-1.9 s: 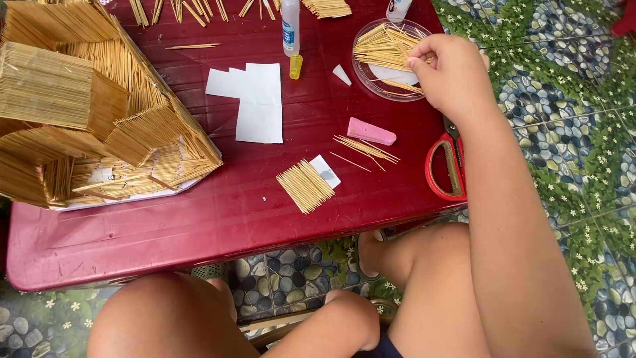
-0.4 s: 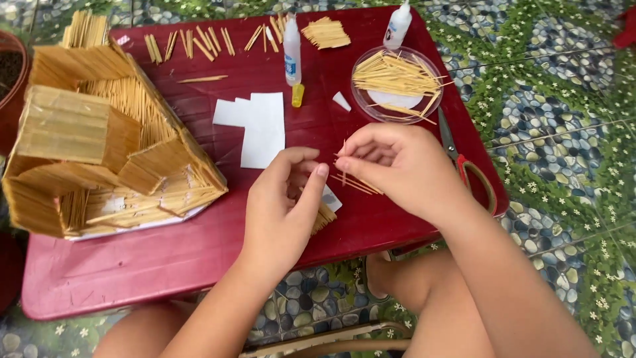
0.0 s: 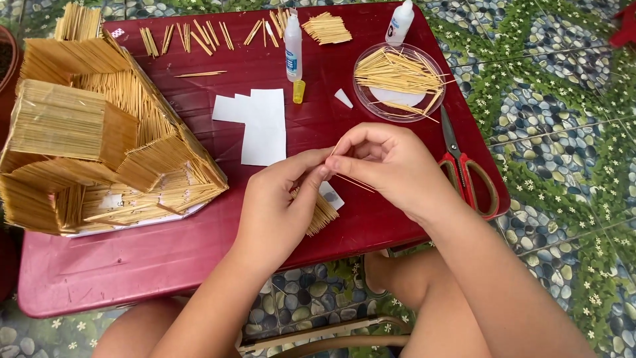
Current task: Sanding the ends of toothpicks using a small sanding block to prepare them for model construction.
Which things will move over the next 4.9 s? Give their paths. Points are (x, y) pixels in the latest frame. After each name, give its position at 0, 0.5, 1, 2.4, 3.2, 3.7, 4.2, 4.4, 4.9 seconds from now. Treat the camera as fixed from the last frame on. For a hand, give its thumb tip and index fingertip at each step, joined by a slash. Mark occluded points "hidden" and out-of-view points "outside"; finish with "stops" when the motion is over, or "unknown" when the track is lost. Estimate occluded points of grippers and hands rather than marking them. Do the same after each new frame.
pink sanding block: hidden (372, 149) (365, 141) (333, 128) (342, 106) (330, 119) (342, 106) stops
wooden toothpick: (330, 159) (307, 143) (287, 134) (309, 151) (323, 150) (318, 156) (317, 156) (311, 151) (322, 153)
left hand: (326, 165)/(339, 150) (304, 147)/(316, 136) (290, 137)/(295, 132) (309, 150)/(320, 141) (320, 158)/(331, 146) (318, 160)/(329, 147) (309, 161)/(303, 126) (306, 154)/(321, 145) (321, 159)/(328, 151)
right hand: (330, 160)/(333, 147) (381, 151)/(378, 139) (362, 157)/(363, 137) (344, 145)/(338, 116) (353, 132)/(350, 111) (339, 138)/(347, 104) (353, 126)/(360, 102) (348, 127)/(357, 102) (348, 132)/(357, 101)

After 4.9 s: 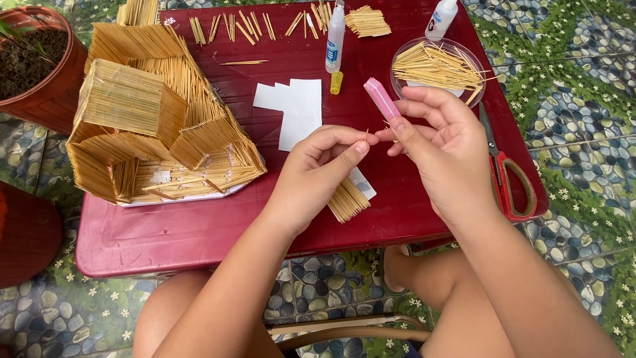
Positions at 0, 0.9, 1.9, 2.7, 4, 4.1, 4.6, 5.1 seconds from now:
pink sanding block: (383, 100) (372, 121) (360, 143) stops
wooden toothpick: (364, 142) (356, 148) (345, 141) (356, 151) (356, 184) stops
left hand: (363, 148)/(370, 140) (358, 148)/(369, 149) (350, 140)/(355, 137) (358, 146)/(364, 141) (310, 133)/(323, 135) (311, 133)/(323, 135) stops
right hand: (392, 123)/(401, 93) (386, 134)/(386, 110) (360, 182)/(360, 103) (353, 185)/(350, 120) (375, 210)/(342, 167) (374, 211)/(342, 166) (379, 212)/(343, 167) (373, 207)/(352, 182)

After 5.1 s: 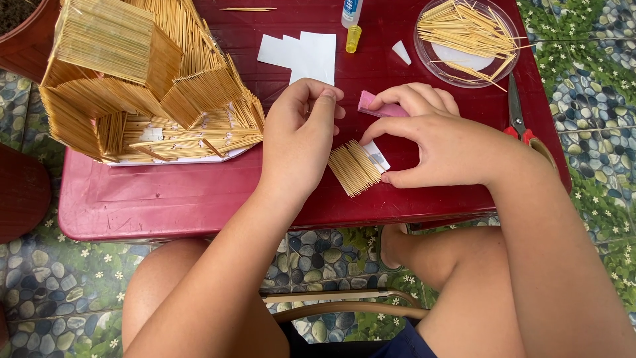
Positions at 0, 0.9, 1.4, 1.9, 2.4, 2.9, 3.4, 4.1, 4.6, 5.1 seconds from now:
left hand: (327, 94)/(343, 100) (328, 96)/(345, 100) (326, 97)/(343, 101) (329, 96)/(344, 102) (357, 147)/(336, 148) (347, 133)/(331, 144) (335, 130)/(321, 147) stops
right hand: (387, 180)/(366, 152) (382, 169)/(366, 148) (382, 164)/(365, 147) (379, 170)/(363, 147) (380, 170)/(364, 151) (384, 166)/(364, 150) (380, 172)/(362, 162) (376, 169)/(364, 163) (374, 172)/(364, 164) (369, 175)/(363, 172)

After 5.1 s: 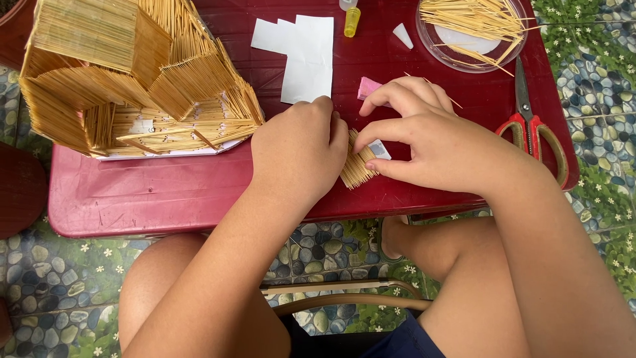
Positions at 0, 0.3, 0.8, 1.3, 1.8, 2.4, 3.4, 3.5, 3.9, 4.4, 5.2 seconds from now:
pink sanding block: (380, 93) (380, 93) (380, 93) (380, 93) (380, 93) (380, 93) (380, 93) (380, 93) (380, 93) (382, 92) (379, 56)
wooden toothpick: hidden hidden hidden hidden hidden (436, 101) (368, 106) (361, 97) (342, 88) (342, 90) (352, 95)
left hand: (335, 118)/(321, 134) (335, 119)/(322, 132) (329, 121)/(337, 114) (332, 120)/(337, 101) (338, 122)/(338, 93) (346, 118)/(345, 100) (364, 94)/(368, 95) (348, 82)/(351, 85) (342, 82)/(357, 76) (342, 87)/(360, 84) (354, 92)/(366, 89)
right hand: (370, 165)/(364, 162) (378, 158)/(366, 151) (371, 161)/(361, 147) (442, 89)/(442, 76) (430, 101)/(437, 105) (450, 102)/(446, 113) (371, 112)/(374, 105) (373, 115)/(377, 111) (398, 84)/(386, 81) (381, 90)/(386, 71) (385, 81)/(382, 55)

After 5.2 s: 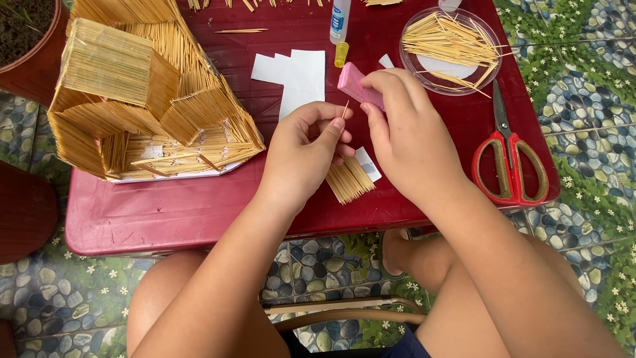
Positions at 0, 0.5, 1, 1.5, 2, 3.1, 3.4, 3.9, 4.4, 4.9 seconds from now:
pink sanding block: (362, 87) (361, 94) (358, 88) (375, 88) (377, 74) (369, 75) (380, 70) (365, 86) (359, 98) (351, 104)
wooden toothpick: (340, 120) (338, 117) (344, 123) (346, 120) (335, 104) (341, 111) (348, 115) (349, 122) (352, 123) (353, 127)
left hand: (341, 119)/(352, 115) (340, 115)/(355, 111) (345, 121)/(361, 121) (346, 118)/(361, 116) (324, 100)/(318, 96) (338, 104)/(334, 98) (347, 114)/(362, 107) (347, 119)/(364, 124) (355, 119)/(365, 119) (357, 121)/(361, 118)
right hand: (367, 108)/(362, 87) (372, 102)/(363, 76) (363, 113)/(365, 79) (378, 106)/(375, 79) (383, 98)/(388, 63) (374, 98)/(379, 73) (386, 91)/(377, 75) (377, 103)/(368, 88) (375, 110)/(364, 93) (369, 112)/(358, 102)

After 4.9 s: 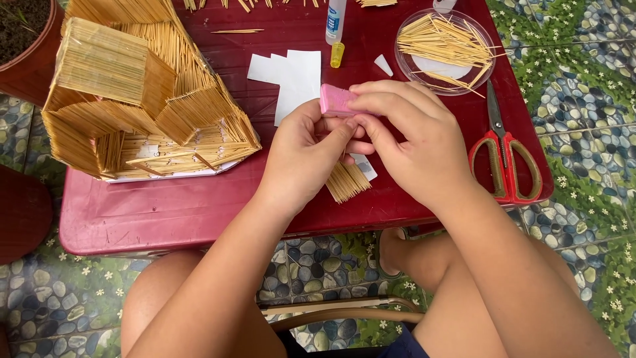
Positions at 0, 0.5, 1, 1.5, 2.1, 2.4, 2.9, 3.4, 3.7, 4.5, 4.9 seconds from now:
pink sanding block: (348, 101) (349, 103) (366, 85) (389, 68) (391, 58) (397, 53) (357, 93) (369, 77) (371, 77) (360, 88) (379, 79)
wooden toothpick: (351, 125) (349, 124) (350, 120) (348, 131) (354, 132) (352, 126) (349, 117) (348, 113) (346, 117) (340, 120) (338, 112)
left hand: (354, 119)/(358, 116) (351, 122)/(352, 116) (356, 123)/(352, 122) (353, 121)/(360, 111) (364, 123)/(373, 101) (360, 117)/(375, 94) (353, 118)/(377, 117) (350, 120)/(371, 120) (347, 121)/(369, 120) (340, 125)/(364, 122) (329, 123)/(357, 121)
right hand: (366, 110)/(355, 99) (367, 115)/(359, 90) (378, 104)/(374, 93) (400, 89)/(400, 67) (402, 82)/(412, 56) (404, 80)/(416, 50) (376, 103)/(369, 81) (377, 101)/(377, 72) (378, 97)/(388, 60) (371, 112)/(368, 87) (383, 99)/(380, 75)

